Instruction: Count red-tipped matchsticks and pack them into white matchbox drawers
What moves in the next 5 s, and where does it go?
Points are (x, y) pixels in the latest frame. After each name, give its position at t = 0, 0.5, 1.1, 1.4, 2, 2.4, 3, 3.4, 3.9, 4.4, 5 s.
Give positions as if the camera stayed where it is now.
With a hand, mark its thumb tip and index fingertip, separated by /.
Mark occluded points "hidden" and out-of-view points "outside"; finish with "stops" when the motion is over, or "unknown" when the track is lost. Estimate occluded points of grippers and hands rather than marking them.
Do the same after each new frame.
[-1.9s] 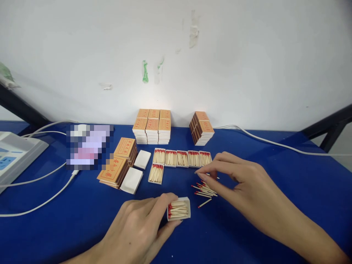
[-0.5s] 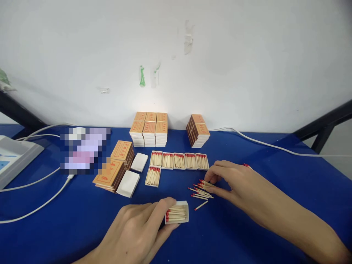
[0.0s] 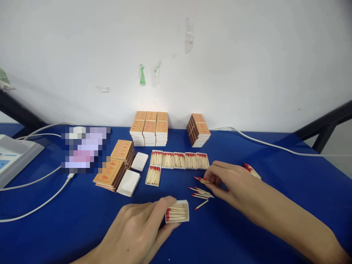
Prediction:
bunch of red-tipped matchsticks: (203, 181) (194, 198) (175, 205) (173, 208) (175, 206) (175, 205) hidden hidden hidden hidden hidden
bunch of red-tipped matchsticks: (200, 194) (200, 194) (200, 194) (200, 194) (200, 194) (200, 194) (200, 194) (200, 194) (195, 193) (202, 203) (199, 202)
left hand: (177, 216)/(178, 203) (178, 215)/(175, 205) (173, 218)/(174, 206) (172, 219)/(174, 207) (172, 219)/(174, 207) (173, 219)/(174, 207) (172, 218)/(170, 212) (172, 219)/(174, 203) stops
right hand: (203, 180)/(207, 187) (197, 199)/(198, 204) (193, 208)/(184, 216) (179, 208)/(178, 217) (182, 204)/(176, 210) (180, 204)/(176, 210) (175, 208)/(174, 215) (197, 188)/(202, 188) (198, 191)/(201, 198) (209, 203)/(208, 207) (209, 202)/(207, 210)

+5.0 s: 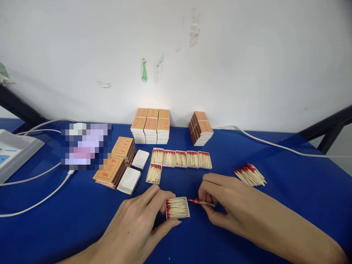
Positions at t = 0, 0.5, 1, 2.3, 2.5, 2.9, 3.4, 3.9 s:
white matchbox drawer filled with matches: (177, 208) (176, 209) (177, 210) (178, 208) (180, 200) (180, 207) (180, 197) (172, 182)
bunch of red-tipped matchsticks: (201, 202) (179, 210) (179, 210) (179, 205) hidden hidden hidden hidden
left hand: (174, 216)/(176, 201) (174, 215)/(175, 204) (174, 219)/(176, 205) (173, 213)/(181, 197) (167, 205)/(177, 182) (160, 200)/(172, 182) (156, 204)/(163, 212) (165, 217)/(168, 230)
right hand: (210, 202)/(208, 210) (190, 212)/(190, 222) (185, 216)/(180, 217) (182, 201)/(185, 209) (187, 212)/(178, 192) (187, 222)/(179, 204) (187, 208)/(177, 188) (177, 194)/(172, 175)

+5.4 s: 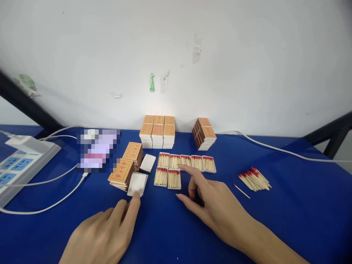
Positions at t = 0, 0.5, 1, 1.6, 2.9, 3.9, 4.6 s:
white matchbox drawer: (137, 183) (160, 200) (188, 220) stops
small bunch of red-tipped matchsticks: hidden hidden (247, 180) (238, 188) (181, 222) (184, 211) (185, 211)
right hand: (182, 194)/(177, 167) (242, 191)/(241, 182) (246, 183)/(249, 184) (242, 188)/(242, 195) (186, 219)/(187, 224) (187, 213)/(181, 205) (190, 203)/(186, 207)

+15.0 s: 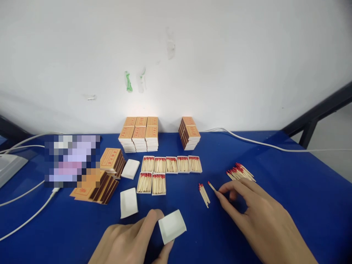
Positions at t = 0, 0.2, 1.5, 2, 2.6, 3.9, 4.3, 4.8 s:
red-tipped matchstick: hidden hidden (235, 179) (234, 180) (224, 183) (214, 195) (214, 194) (209, 190)
right hand: (216, 190)/(222, 196) (211, 191)/(215, 197) (235, 178)/(236, 183) (237, 179)/(238, 185) (225, 178)/(228, 187) (211, 182)/(214, 187) (214, 190)/(216, 196) (207, 187)/(211, 195)

